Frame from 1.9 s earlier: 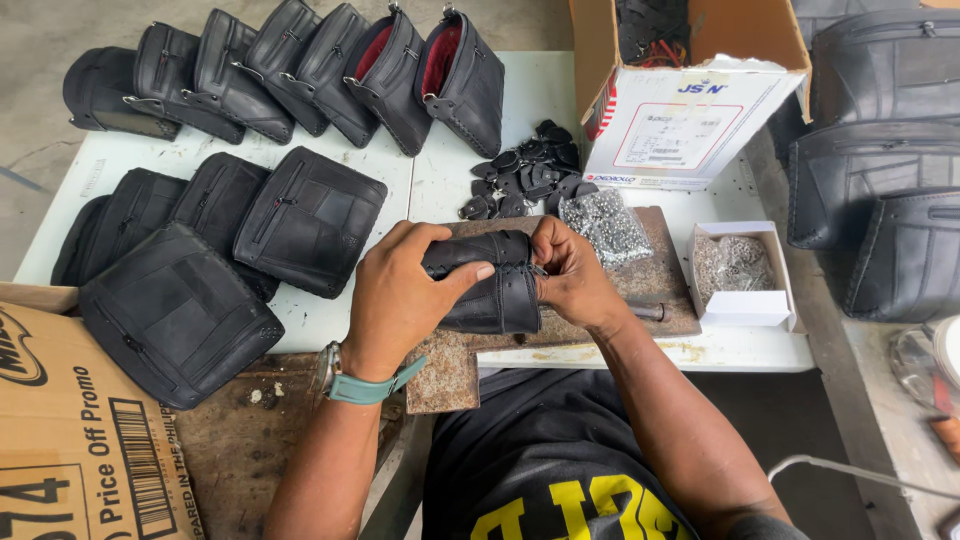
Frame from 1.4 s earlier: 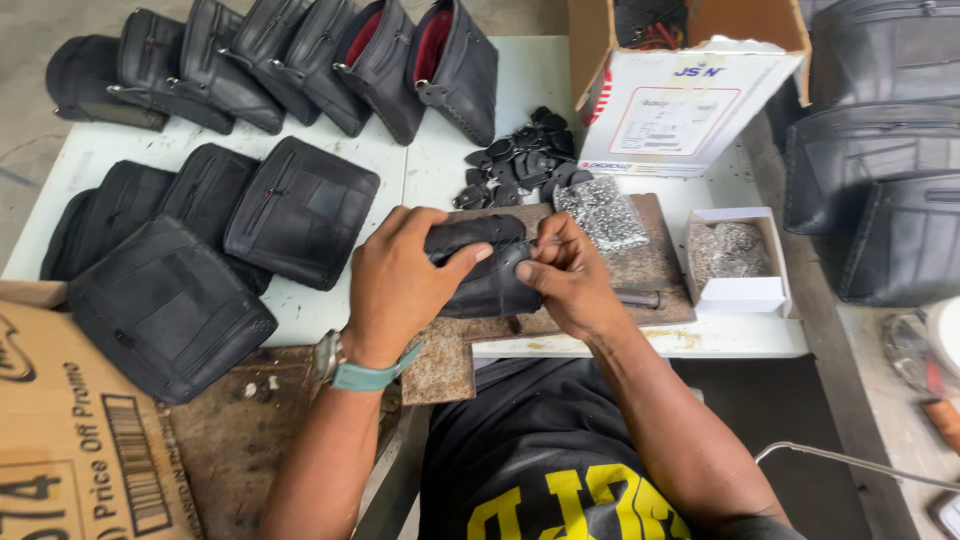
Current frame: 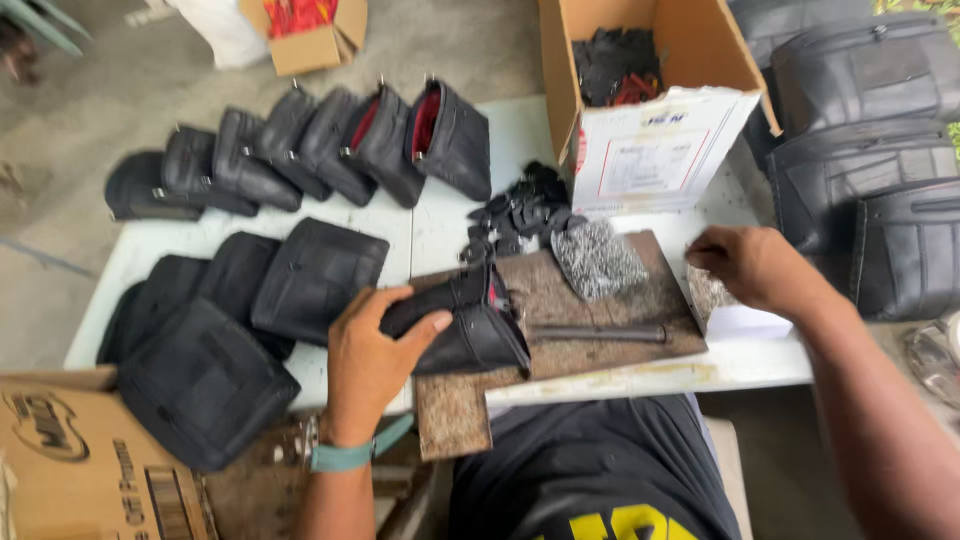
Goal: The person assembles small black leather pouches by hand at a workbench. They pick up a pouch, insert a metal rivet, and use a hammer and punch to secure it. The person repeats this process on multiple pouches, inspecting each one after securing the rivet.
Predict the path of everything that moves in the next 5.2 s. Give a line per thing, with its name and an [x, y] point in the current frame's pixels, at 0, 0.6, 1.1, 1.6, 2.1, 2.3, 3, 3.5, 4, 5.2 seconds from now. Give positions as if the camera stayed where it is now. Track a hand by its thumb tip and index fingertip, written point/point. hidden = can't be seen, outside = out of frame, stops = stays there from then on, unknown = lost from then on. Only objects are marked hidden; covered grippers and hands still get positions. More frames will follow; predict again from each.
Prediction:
black leather pouch with red lining: [458, 322] [474, 331] [472, 330] [496, 439] [443, 391] [429, 260] [474, 276] [488, 282] [492, 283] [471, 280]
black leather tab with metal ring: hidden hidden hidden hidden hidden hidden [597, 236] [493, 334] [495, 338] hidden
left hand: [447, 317]/[411, 291] [468, 334]/[426, 301] [469, 328]/[425, 304] [488, 418]/[484, 374] [408, 318]/[405, 320] [360, 250]/[358, 262] [447, 296]/[451, 281] [465, 315]/[482, 320] [488, 330]/[491, 319] [448, 302]/[450, 283]
right hand: [697, 259]/[693, 254] [495, 294]/[516, 289] [505, 294]/[510, 288] [549, 433]/[539, 389] [540, 247]/[534, 235] [509, 236]/[485, 226] [604, 230]/[604, 225] [515, 327]/[517, 327] [508, 335]/[516, 331] [607, 234]/[609, 230]

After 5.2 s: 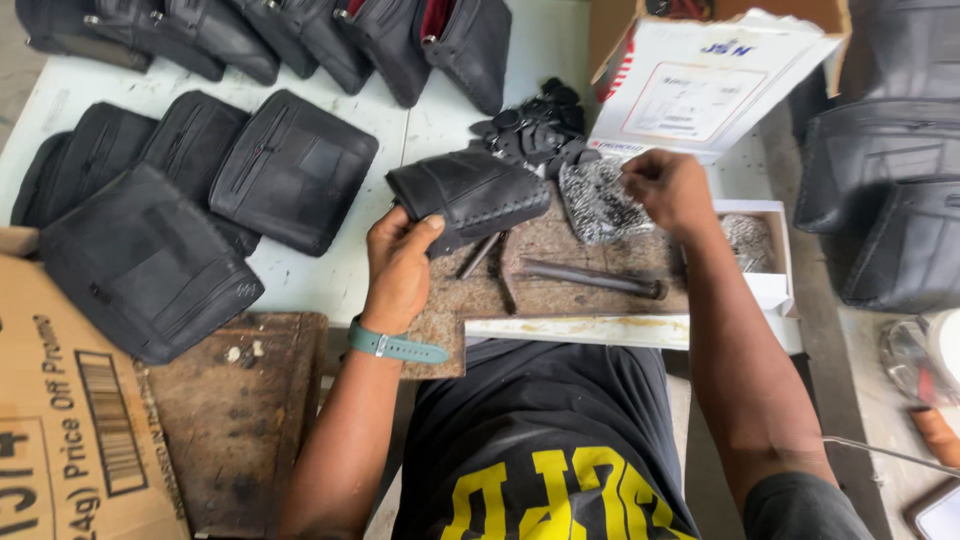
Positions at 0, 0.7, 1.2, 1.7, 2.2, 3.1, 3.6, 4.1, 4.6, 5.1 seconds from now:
black leather pouch with red lining: [468, 198] [480, 194] [478, 201] [469, 219] [494, 198] [470, 207] [464, 213] [465, 214] [474, 200] [505, 194]
black leather tab with metal ring: hidden hidden [486, 246] [493, 255] [462, 203] [432, 217] [426, 212] [422, 218] [433, 205] [469, 209]
left hand: [439, 218]/[445, 198] [450, 214]/[455, 193] [486, 239]/[491, 216] [507, 257]/[513, 238] [450, 193]/[465, 167] [448, 236]/[438, 207] [446, 230]/[437, 198] [443, 234]/[430, 190] [455, 221]/[440, 180] [485, 229]/[467, 182]
right hand: [616, 175]/[619, 171] [561, 220]/[570, 212] [500, 238]/[529, 209] [515, 253]/[542, 191] [506, 204]/[540, 152] [482, 217]/[511, 169] [475, 211]/[502, 163] [595, 194]/[593, 190] [622, 187]/[623, 181] [530, 255]/[535, 244]

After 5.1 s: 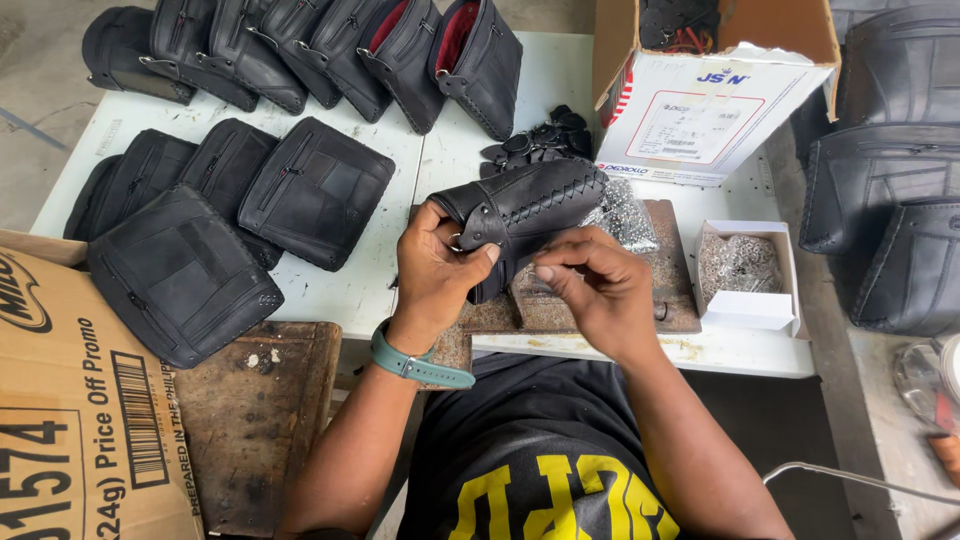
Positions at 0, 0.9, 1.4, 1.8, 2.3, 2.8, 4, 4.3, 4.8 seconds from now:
black leather pouch with red lining: [514, 214] [522, 215] [516, 225] [540, 259] [449, 380] [427, 407] [424, 388] [430, 399] [434, 396]
short metal punch: hidden hidden hidden hidden [491, 268] [491, 268] [416, 260] [414, 320] [408, 326]
black leather tab with metal ring: [480, 228] [529, 250] [557, 260] [504, 199] [467, 321] hidden [435, 346] stops
left hand: [495, 248]/[479, 203] [525, 270]/[512, 236] [547, 282]/[540, 250] [479, 234]/[512, 190] [443, 313]/[482, 306] [462, 353]/[480, 339] [430, 261]/[426, 258] [431, 333]/[424, 319] [425, 338]/[417, 327]
right hand: [538, 273]/[543, 262] [547, 266]/[583, 221] [555, 274]/[567, 226] [686, 411]/[701, 265] [461, 478]/[455, 407] [416, 425]/[430, 362] [435, 418]/[420, 377] [457, 422]/[432, 376] [470, 408]/[443, 384]

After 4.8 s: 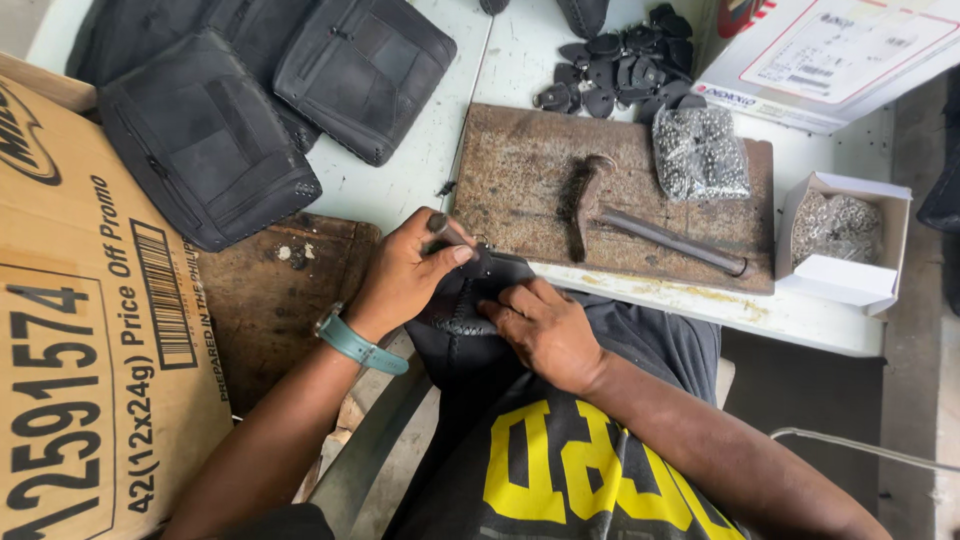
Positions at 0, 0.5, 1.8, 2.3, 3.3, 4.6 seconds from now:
rusty claw hammer: [648, 231] [648, 231] outside [655, 188] [651, 220] [578, 226]
short metal punch: [453, 237] [478, 248] [494, 244] [477, 238] [449, 248] [468, 255]
left hand: [467, 253]/[460, 240] [489, 270]/[482, 253] [496, 261]/[492, 238] [493, 255]/[483, 245] [468, 267]/[464, 256] [482, 270]/[480, 250]
right hand: [504, 332]/[480, 304] [499, 341]/[484, 301] outside [662, 212]/[653, 171] [534, 305]/[490, 272] [604, 243]/[593, 203]

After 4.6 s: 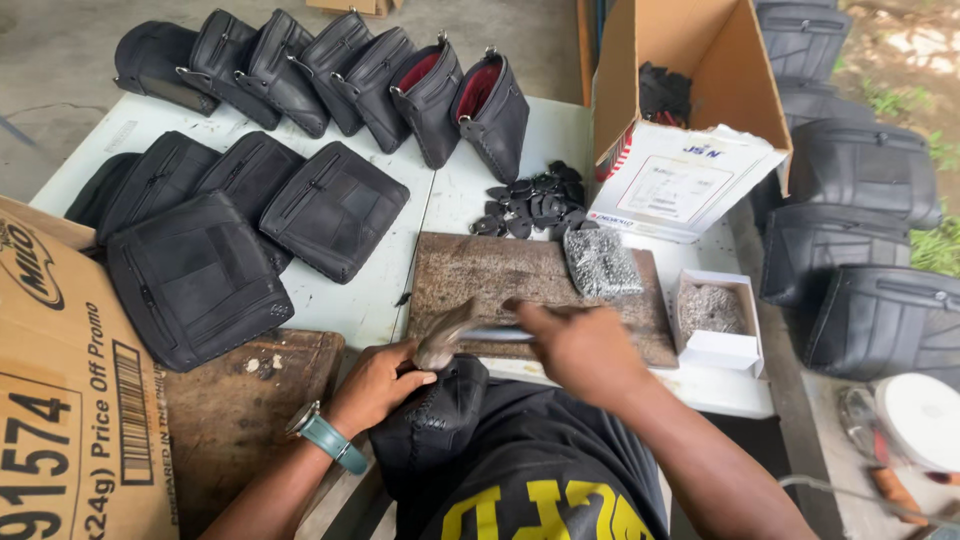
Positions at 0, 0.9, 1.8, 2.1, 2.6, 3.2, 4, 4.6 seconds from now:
black leather pouch with red lining: [430, 413] [433, 411] [392, 466] [404, 488] [409, 482] [523, 260] [509, 282] [490, 255]
rusty claw hammer: [510, 328] [577, 319] [594, 326] stops
short metal punch: [420, 364] [393, 341] [396, 361] [424, 290] [526, 239] hidden hidden hidden
black leather tab with metal ring: hidden [442, 359] [426, 422] [443, 433] [410, 470] [580, 270] [541, 256] [522, 207]
left hand: [433, 378]/[431, 360] [411, 350]/[406, 349] [403, 359]/[403, 368] [428, 300]/[418, 293] [539, 252]/[541, 224] [505, 315]/[472, 239] [466, 253]/[499, 260] [462, 267]/[403, 236]
right hand: [534, 342]/[521, 310] [588, 338]/[581, 310] [432, 454]/[447, 425] [465, 458]/[473, 449] [440, 491]/[443, 467] [595, 303]/[615, 287] [552, 318]/[580, 259] [581, 294]/[581, 265]

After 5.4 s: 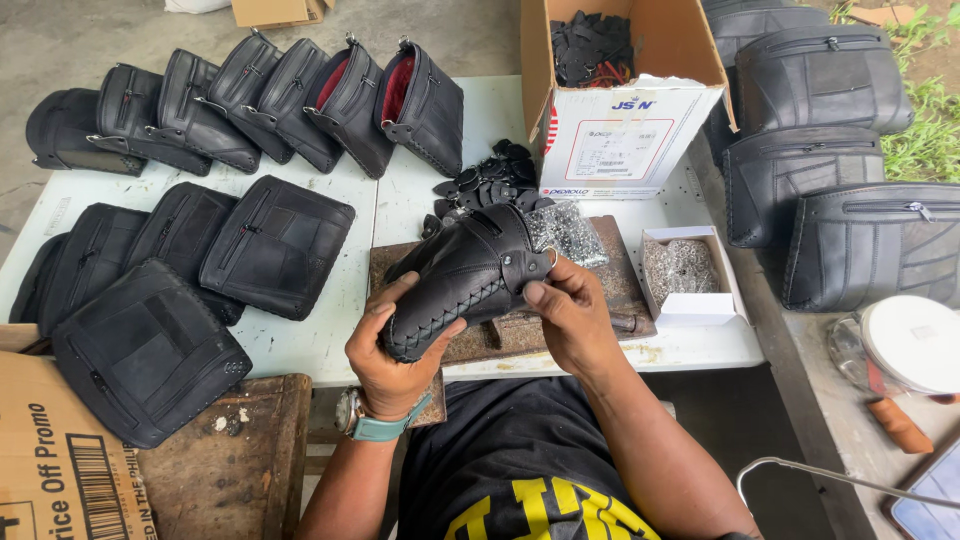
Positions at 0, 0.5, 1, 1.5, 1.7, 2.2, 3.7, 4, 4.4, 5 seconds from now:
black leather pouch with red lining: [462, 278] [442, 270] [512, 259] [409, 241] [386, 162] [461, 111] [475, 97] stops
black leather pouch with red lining: [278, 246] [278, 246] [278, 246] [278, 246] [278, 246] [278, 246] [285, 247] [326, 238] [506, 350] [485, 294]
black leather tab with metal ring: [525, 267] [437, 211] hidden hidden hidden hidden hidden hidden hidden hidden
left hand: [465, 326]/[391, 304] [393, 283]/[351, 258] [434, 276]/[422, 253] [396, 281]/[378, 246] [364, 202]/[344, 170] [438, 102]/[433, 75] [299, 191]/[235, 186] [306, 233]/[300, 200] [516, 280]/[534, 253] [480, 307]/[506, 255]
right hand: [527, 287]/[514, 271] [587, 255]/[570, 216] [529, 289]/[566, 242] [450, 331]/[420, 277] [445, 334]/[439, 268] [456, 189]/[497, 147] [506, 238]/[506, 207] [624, 249]/[631, 233] [552, 329]/[555, 293] [659, 274]/[657, 267]

